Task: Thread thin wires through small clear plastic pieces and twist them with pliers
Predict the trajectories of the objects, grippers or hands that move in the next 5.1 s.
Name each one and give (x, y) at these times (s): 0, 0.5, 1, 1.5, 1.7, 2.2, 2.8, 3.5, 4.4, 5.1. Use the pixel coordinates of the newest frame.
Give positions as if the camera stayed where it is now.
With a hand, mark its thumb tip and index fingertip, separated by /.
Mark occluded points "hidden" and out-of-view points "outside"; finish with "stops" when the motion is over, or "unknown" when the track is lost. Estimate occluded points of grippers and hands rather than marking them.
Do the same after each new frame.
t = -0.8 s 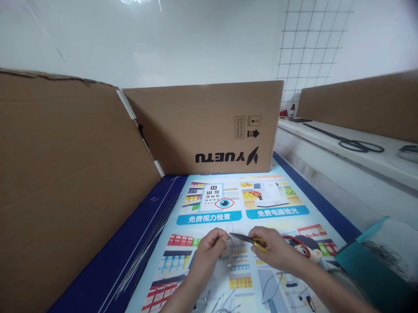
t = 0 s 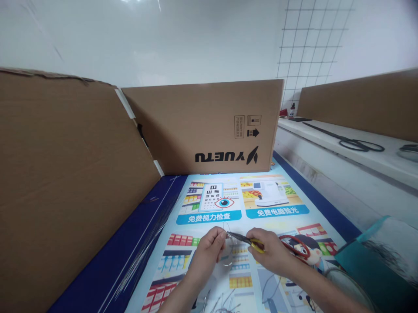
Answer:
left hand: (225, 232)/(225, 242) (227, 233)/(228, 244) (230, 237)/(231, 248) (231, 238)/(230, 251) (231, 239)/(231, 252) (230, 238)/(231, 251) (227, 235)/(230, 237) (222, 237)/(228, 236) (222, 239)/(229, 230) (221, 238)/(226, 232)

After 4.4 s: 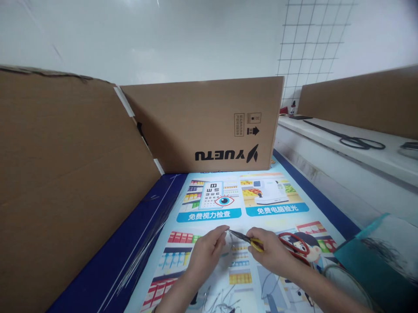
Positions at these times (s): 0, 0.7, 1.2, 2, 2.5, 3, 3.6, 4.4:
clear plastic piece with wire: (225, 243) (225, 245) (226, 244) (225, 246) (239, 252) (242, 253) stops
left hand: (222, 237)/(229, 228) (221, 235)/(226, 229) (221, 236)/(226, 229) (223, 233)/(227, 229) (233, 247)/(239, 240) (235, 250)/(243, 246) (235, 251)/(243, 251) (240, 240)/(243, 244)
right hand: (253, 248)/(249, 243) (252, 252)/(248, 248) (252, 248)/(248, 245) (250, 248)/(252, 238) (244, 246)/(245, 250) (249, 247)/(248, 252) (252, 246)/(249, 252) (246, 243)/(247, 246)

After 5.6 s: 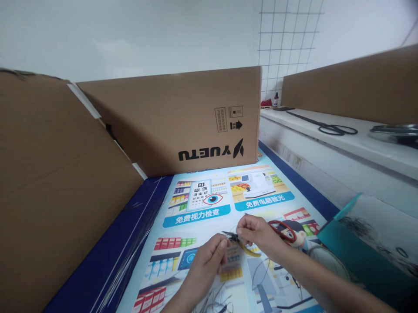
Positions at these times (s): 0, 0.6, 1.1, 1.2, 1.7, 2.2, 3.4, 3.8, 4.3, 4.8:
right hand: (237, 230)/(240, 233) (235, 234)/(236, 236) (235, 234)/(234, 242) (232, 242)/(232, 244) (231, 246)/(235, 247) (231, 248)/(235, 247) (236, 234)/(235, 241) (233, 236)/(235, 238) (233, 242)/(238, 244) (234, 239)/(237, 240)

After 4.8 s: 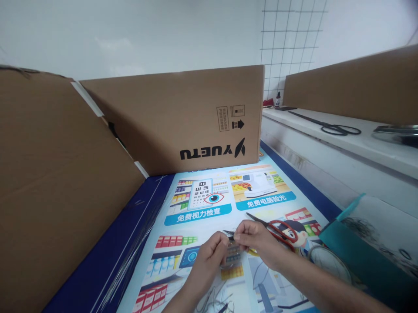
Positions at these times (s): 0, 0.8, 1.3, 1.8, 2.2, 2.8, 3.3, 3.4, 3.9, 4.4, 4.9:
yellow-handled pliers: (239, 238) (242, 240) (242, 238) (249, 234) (250, 242) (249, 241) (248, 242) (247, 242) (246, 243) (245, 246) (247, 248)
clear plastic piece with wire: (232, 252) (223, 247) (225, 248) (225, 247) (227, 248) stops
left hand: (228, 238)/(227, 251) (217, 227)/(219, 240) (218, 228)/(221, 241) (219, 228)/(221, 240) (221, 230)/(223, 242) (229, 235)/(228, 243) (232, 242)/(230, 243) (231, 242)/(229, 243) (232, 244)/(229, 244) (229, 240)/(227, 245) (232, 248)/(229, 248)
right hand: (236, 238)/(238, 239) (250, 253)/(247, 240) (253, 252)/(247, 241) (260, 248)/(248, 234) (262, 252)/(246, 242) (253, 248)/(254, 253) (250, 250)/(251, 255) (250, 250)/(252, 256) (248, 251)/(251, 256) (248, 255)/(248, 258) (254, 259)/(246, 252)

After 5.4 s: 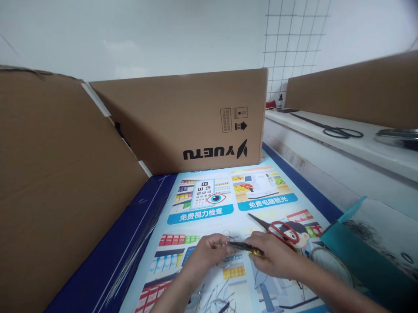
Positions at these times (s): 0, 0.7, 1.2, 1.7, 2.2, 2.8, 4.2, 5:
left hand: (235, 247)/(231, 249) (234, 244)/(231, 245) (230, 236)/(228, 241) (226, 232)/(226, 239) (224, 229)/(223, 239) (226, 231)/(223, 242) stops

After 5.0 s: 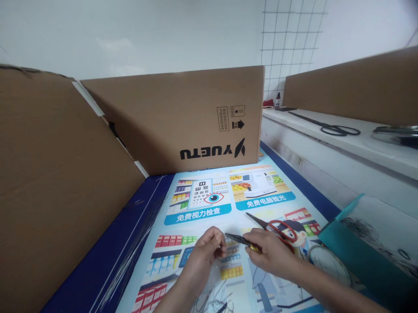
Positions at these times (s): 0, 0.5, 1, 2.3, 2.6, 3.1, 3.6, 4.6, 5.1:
yellow-handled pliers: (248, 243) (246, 244) (245, 246) (244, 241) (247, 239) (252, 233) (252, 233) (254, 241) (246, 268)
clear plastic piece with wire: (227, 248) (230, 248) (230, 247) (233, 249) (237, 250) (236, 243) (237, 246) (222, 248) (224, 248)
left hand: (223, 231)/(222, 243) (228, 234)/(226, 242) (223, 230)/(226, 242) (224, 233)/(227, 236) (229, 236)/(231, 243) (226, 233)/(229, 244) (232, 237)/(230, 237) (207, 225)/(210, 227) (206, 225)/(209, 226)
right hand: (251, 248)/(251, 253) (247, 251)/(251, 255) (246, 252)/(244, 255) (243, 254)/(245, 251) (246, 251)/(246, 248) (248, 243)/(248, 239) (247, 244)/(248, 240) (259, 249)/(258, 244) (259, 273)/(256, 270)

